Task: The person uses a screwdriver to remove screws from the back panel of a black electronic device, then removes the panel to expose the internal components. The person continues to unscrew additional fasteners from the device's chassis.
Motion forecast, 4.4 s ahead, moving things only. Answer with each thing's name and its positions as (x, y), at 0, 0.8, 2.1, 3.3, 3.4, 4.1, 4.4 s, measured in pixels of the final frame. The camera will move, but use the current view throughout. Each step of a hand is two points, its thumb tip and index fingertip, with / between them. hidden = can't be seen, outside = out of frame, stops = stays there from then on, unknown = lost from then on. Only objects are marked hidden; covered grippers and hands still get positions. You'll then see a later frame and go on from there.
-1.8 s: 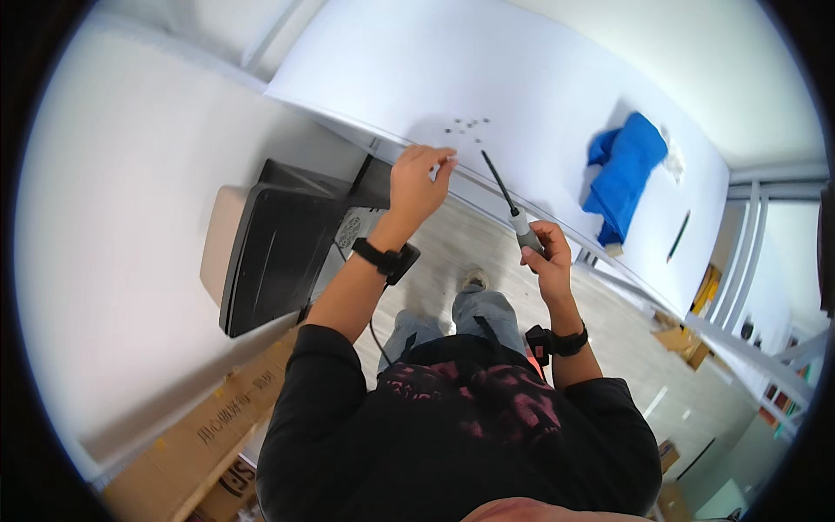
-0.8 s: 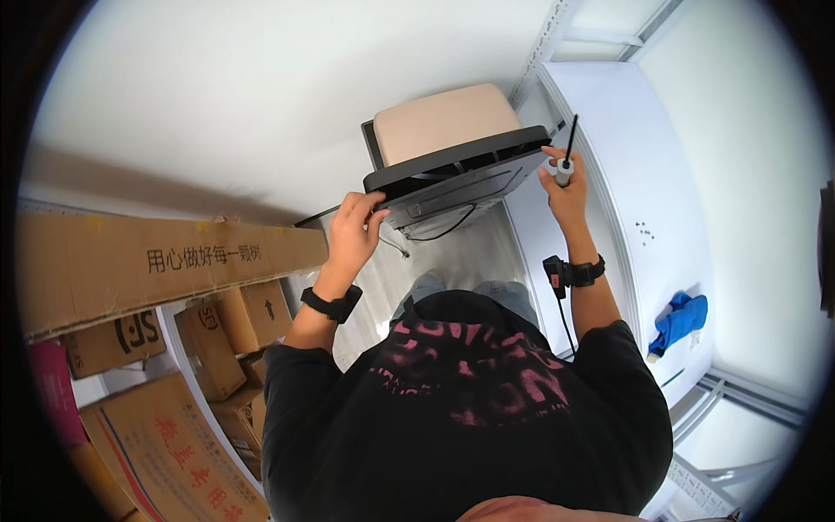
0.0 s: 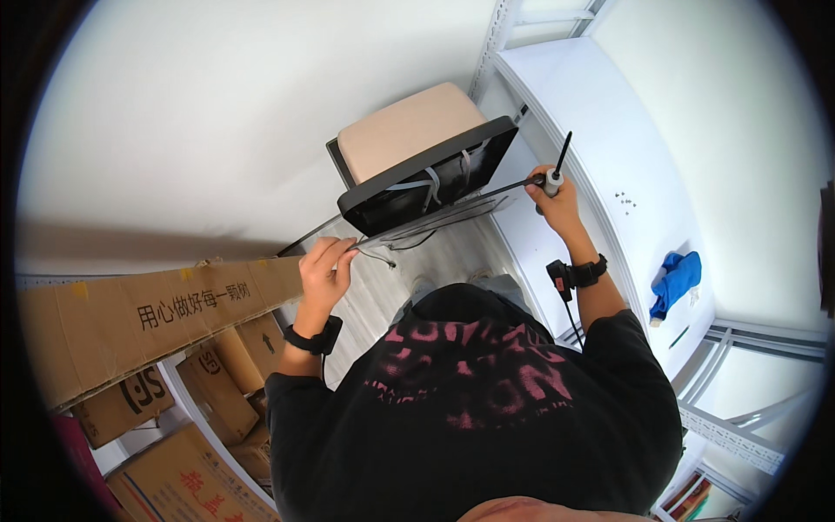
gray-handled screwdriver: (556, 176) (708, 87) (647, 126) (509, 227) (507, 224) (498, 223) (495, 222)
black back panel: (446, 211) (568, 100) (585, 105) hidden hidden hidden hidden
left hand: (355, 246)/(353, 241) (490, 97)/(481, 78) (552, 99)/(542, 86) (486, 205)/(492, 204) (483, 200)/(491, 200) (481, 193)/(488, 194) (480, 191)/(487, 191)
right hand: (527, 186)/(531, 178) (689, 80)/(685, 75) (639, 135)/(642, 130) (513, 247)/(518, 233) (511, 244)/(517, 230) (508, 242)/(513, 236) (502, 243)/(508, 237)

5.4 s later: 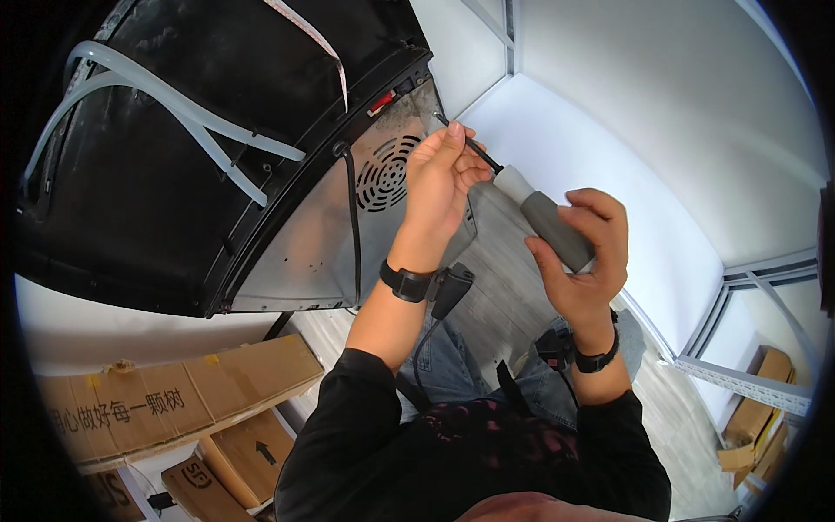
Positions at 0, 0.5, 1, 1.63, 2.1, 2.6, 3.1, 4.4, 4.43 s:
left hand: (453, 124)/(473, 135) (461, 124)/(477, 135) (459, 121)/(476, 132) (463, 126)/(477, 137) (464, 126)/(478, 133) (465, 126)/(478, 134) (470, 126)/(481, 135) (430, 123)/(456, 110) (430, 123)/(456, 110)
right hand: (535, 235)/(569, 204) (544, 234)/(585, 200) (546, 241)/(582, 211) (546, 238)/(581, 203) (555, 234)/(585, 197) (551, 239)/(595, 189) (551, 236)/(593, 195) (554, 233)/(568, 208) (554, 233)/(567, 210)

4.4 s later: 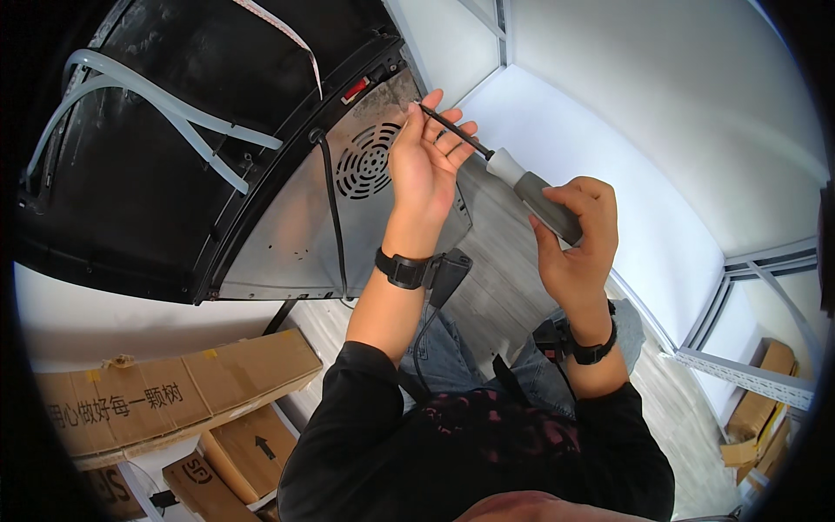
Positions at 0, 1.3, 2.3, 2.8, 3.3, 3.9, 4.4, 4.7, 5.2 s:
gray-handled screwdriver: (500, 162) (500, 172) (660, 177) (635, 239) (636, 240) (588, 132) (509, 193) (500, 190) (500, 188)
small silver screw: (417, 103) (417, 104) (568, 173) (603, 215) stops
left hand: (413, 110)/(440, 96) (416, 109)/(440, 95) (564, 176)/(570, 187) (600, 220)/(599, 217) (602, 221)/(605, 211) (515, 137)/(525, 129) (437, 140)/(463, 139) (433, 139)/(457, 137) (433, 138)/(454, 137)
right hand: (540, 216)/(551, 190) (534, 215)/(532, 198) (678, 203)/(680, 183) (639, 256)/(638, 251) (639, 256)/(641, 253) (621, 159)/(609, 144) (547, 224)/(541, 206) (539, 218)/(529, 204) (544, 211)/(529, 202)

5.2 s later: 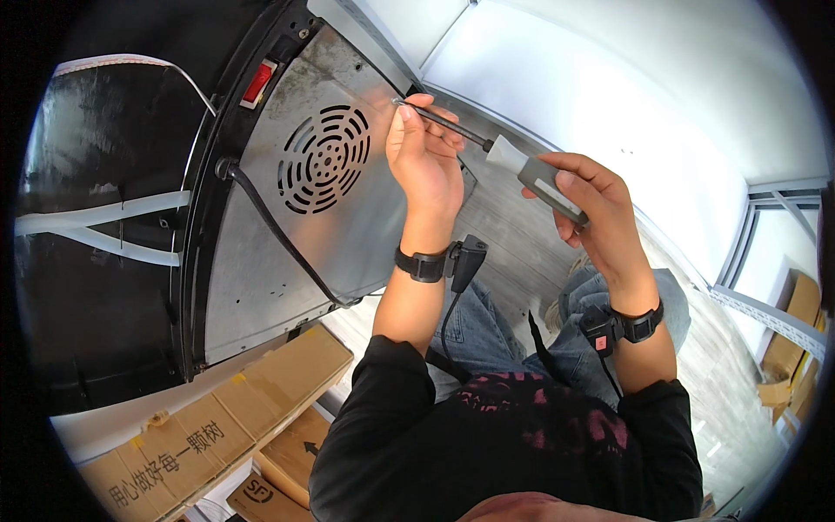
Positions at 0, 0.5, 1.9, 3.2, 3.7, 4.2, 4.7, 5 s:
gray-handled screwdriver: (500, 151) (499, 146) (499, 148) (504, 158) (520, 164) (595, 179) (644, 212) (640, 219)
small silver screw: (395, 100) (397, 100) (397, 104) (404, 101) (404, 103) (545, 115) (606, 147) (608, 153)
left hand: (401, 107)/(428, 98) (400, 107)/(431, 96) (417, 101)/(435, 95) (417, 106)/(437, 87) (399, 111)/(440, 91) (531, 107)/(540, 112) (605, 148)/(604, 145) (605, 158)/(607, 152)
right hand: (561, 174)/(540, 163) (553, 183)/(547, 158) (546, 191)/(562, 143) (544, 212)/(550, 163) (557, 218)/(561, 179) (611, 226)/(619, 199) (648, 249)/(657, 234) (642, 255)/(652, 242)

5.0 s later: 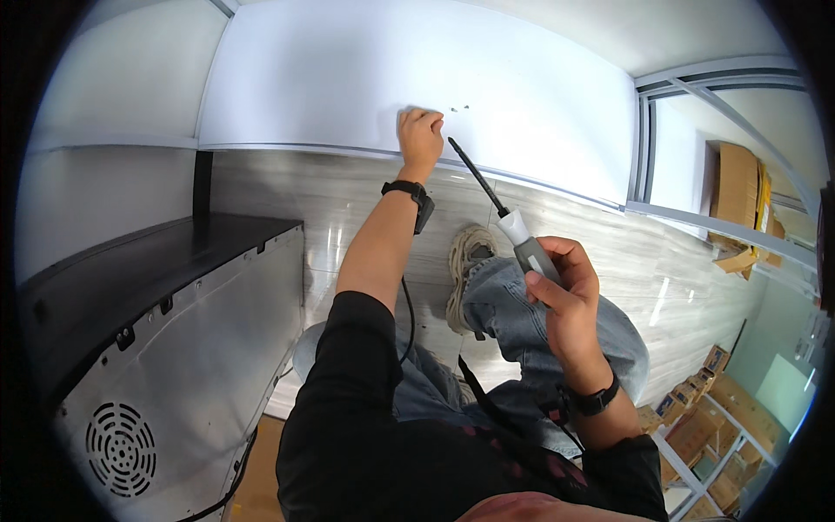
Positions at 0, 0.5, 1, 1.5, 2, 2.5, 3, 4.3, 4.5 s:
gray-handled screwdriver: (510, 222) (397, 230) (275, 294) (259, 315) (260, 316) (258, 312) (253, 319) (257, 306) (253, 319)
left hand: (441, 122)/(441, 114) (340, 144)/(367, 128) (187, 275)/(203, 239) (172, 301)/(174, 267) (172, 293)/(170, 261) (170, 295)/(167, 263) (169, 298)/(171, 266) (169, 289)/(176, 265) (168, 289)/(170, 260)
right hand: (529, 274)/(538, 246) (460, 278)/(450, 249) (340, 313)/(327, 283) (325, 319)/(309, 297) (325, 323)/(312, 302) (324, 319)/(310, 298) (324, 338)/(301, 305) (341, 348)/(315, 274) (324, 337)/(310, 275)

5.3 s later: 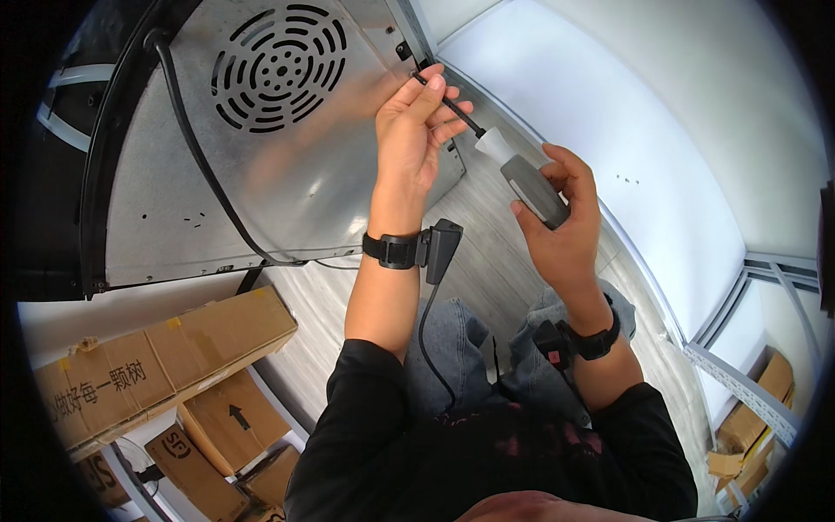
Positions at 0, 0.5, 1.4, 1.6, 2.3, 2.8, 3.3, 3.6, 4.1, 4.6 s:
gray-handled screwdriver: (491, 142) (486, 147) (484, 154) (491, 157) (496, 161) (627, 157) (662, 206) (654, 213) (645, 179) (516, 147)
small silver screw: (412, 73) (408, 73) (408, 75) (410, 75) (411, 80) (541, 131) (608, 170) (611, 171) hidden hidden
left hand: (438, 78)/(444, 69) (435, 85)/(439, 70) (418, 80)/(437, 70) (406, 77)/(436, 70) (404, 83)/(432, 78) (496, 108)/(505, 124) (603, 174)/(603, 169) (603, 177)/(605, 170) (592, 151)/(590, 148) (440, 111)/(462, 106)
right hand: (521, 191)/(547, 142) (530, 186)/(535, 151) (517, 201)/(520, 167) (526, 200)/(526, 171) (535, 202)/(531, 173) (664, 201)/(653, 171) (672, 235)/(671, 220) (663, 240)/(663, 227) (665, 215)/(659, 188) (565, 174)/(558, 161)

